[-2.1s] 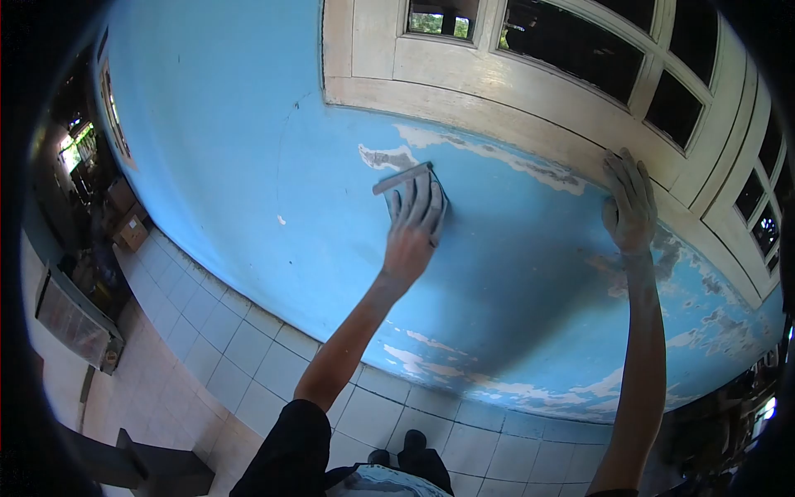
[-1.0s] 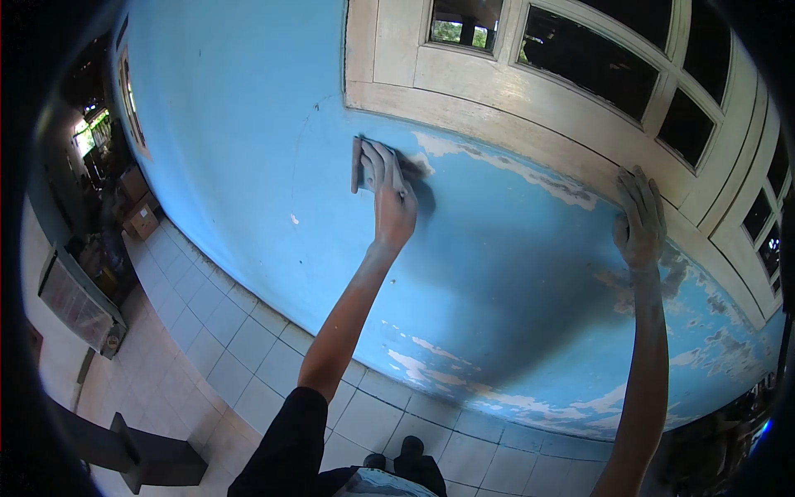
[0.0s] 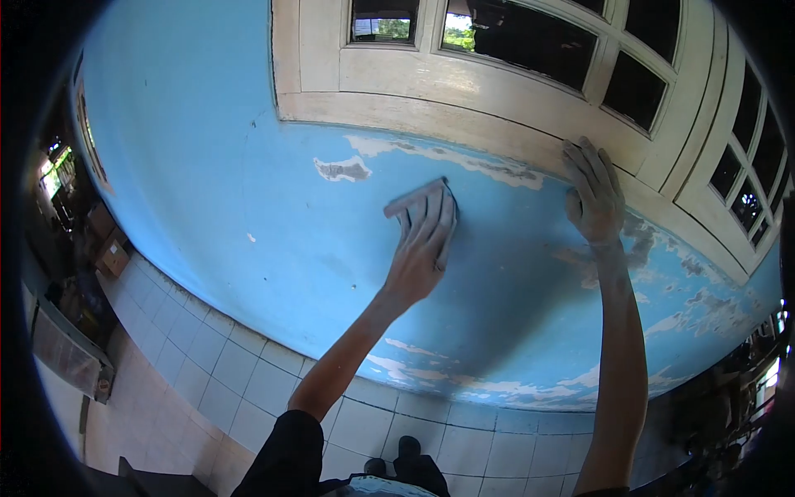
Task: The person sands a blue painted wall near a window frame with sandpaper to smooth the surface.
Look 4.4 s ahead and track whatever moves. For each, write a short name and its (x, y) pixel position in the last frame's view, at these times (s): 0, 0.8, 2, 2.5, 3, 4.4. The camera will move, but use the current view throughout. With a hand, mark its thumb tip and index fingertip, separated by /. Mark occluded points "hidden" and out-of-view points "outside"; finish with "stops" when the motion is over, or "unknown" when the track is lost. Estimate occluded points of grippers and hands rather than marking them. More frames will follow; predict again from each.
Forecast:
gray sandpaper sheet: (420, 205) (506, 222) (539, 216) (552, 233) (553, 214) (579, 224)
left hand: (422, 233)/(432, 187) (508, 256)/(535, 222) (560, 247)/(564, 213) (553, 263)/(574, 228) (571, 245)/(582, 211) (595, 255)/(601, 221)
right hand: (576, 183)/(564, 152) (573, 193)/(572, 163) (626, 208)/(628, 191) (649, 204)/(652, 188) (655, 204)/(658, 188) (656, 211)/(664, 194)

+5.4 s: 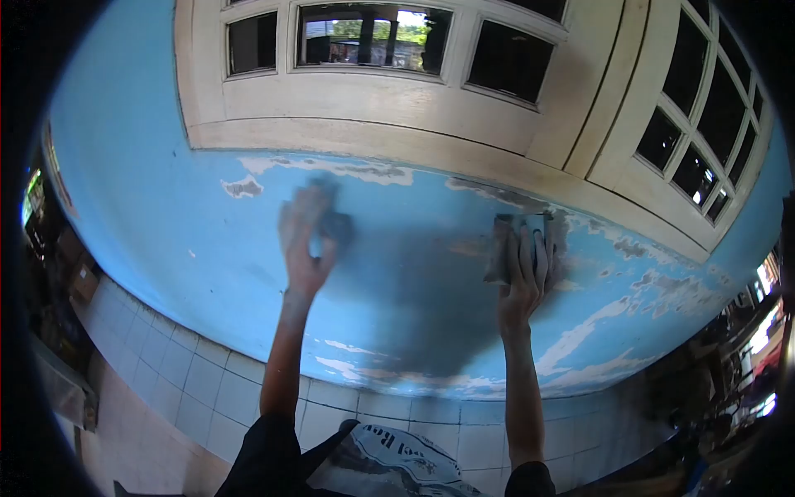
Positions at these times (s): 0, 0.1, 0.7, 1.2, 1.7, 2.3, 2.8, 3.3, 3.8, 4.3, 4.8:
gray sandpaper sheet: (515, 244) (474, 243) (439, 260) (470, 250) (489, 248) (533, 249) (461, 236) (458, 235) (401, 223) (380, 222) (381, 213)
left hand: (328, 234)/(328, 200) (301, 207)/(290, 171) (310, 205)/(298, 171) (309, 206)/(299, 173) (309, 207)/(298, 175) (309, 208)/(298, 174) (310, 208)/(299, 175) (295, 210)/(289, 177) (270, 204)/(257, 174) stops
right hand: (500, 260)/(505, 236) (462, 254)/(472, 232) (426, 268)/(438, 251) (436, 264)/(455, 239) (451, 257)/(465, 233) (502, 261)/(522, 230) (432, 254)/(444, 227) (418, 223)/(444, 206) (397, 234)/(401, 209) (379, 235)/(385, 207) (383, 233)/(385, 200)

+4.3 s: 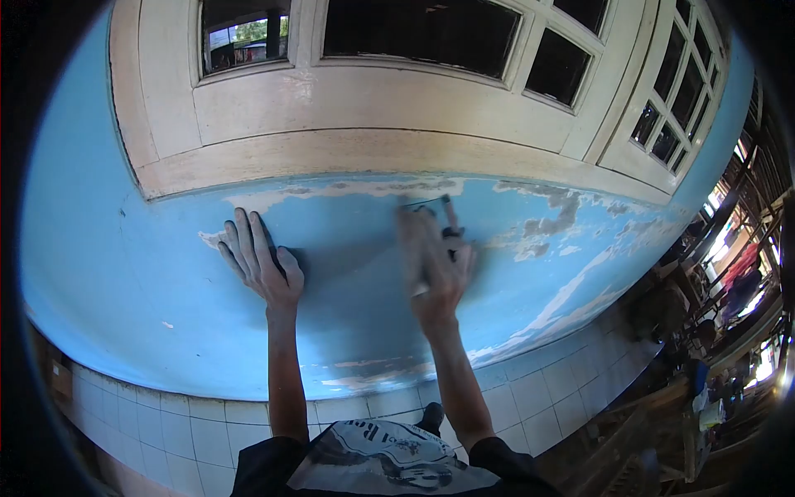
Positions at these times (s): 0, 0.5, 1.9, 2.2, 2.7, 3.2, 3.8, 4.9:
gray sandpaper sheet: (426, 239) (430, 230) (479, 223) (469, 227) (467, 219) (457, 227) (468, 229) (469, 232)
right hand: (426, 253)/(431, 222) (435, 251)/(434, 215) (454, 234)/(473, 192) (450, 238)/(465, 206) (451, 236)/(460, 201) (446, 241)/(452, 212) (444, 236)/(452, 215) (446, 243)/(455, 213)

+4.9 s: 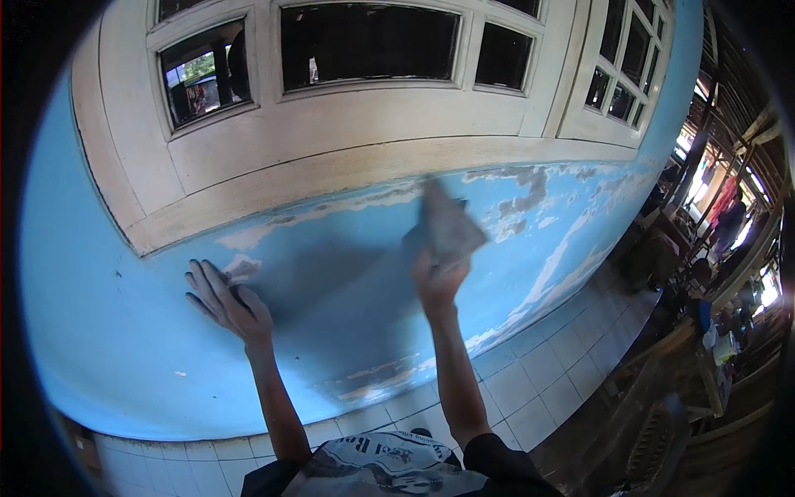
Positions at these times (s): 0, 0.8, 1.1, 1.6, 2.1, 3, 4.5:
gray sandpaper sheet: (447, 226) (465, 219) (437, 227) (457, 215) (450, 217) (449, 215) (441, 231)
right hand: (428, 240)/(431, 211) (440, 235)/(456, 194) (421, 233)/(431, 191) (435, 224)/(446, 178) (431, 223)/(443, 180) (428, 220)/(445, 178) (431, 221)/(439, 191)

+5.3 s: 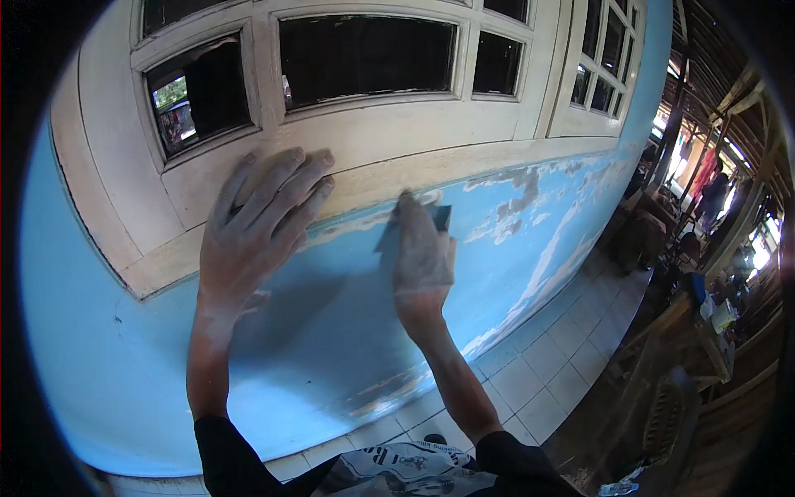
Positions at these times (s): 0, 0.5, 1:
right hand: (403, 224)/(411, 188) (407, 231)/(418, 192) (388, 240)/(396, 202)

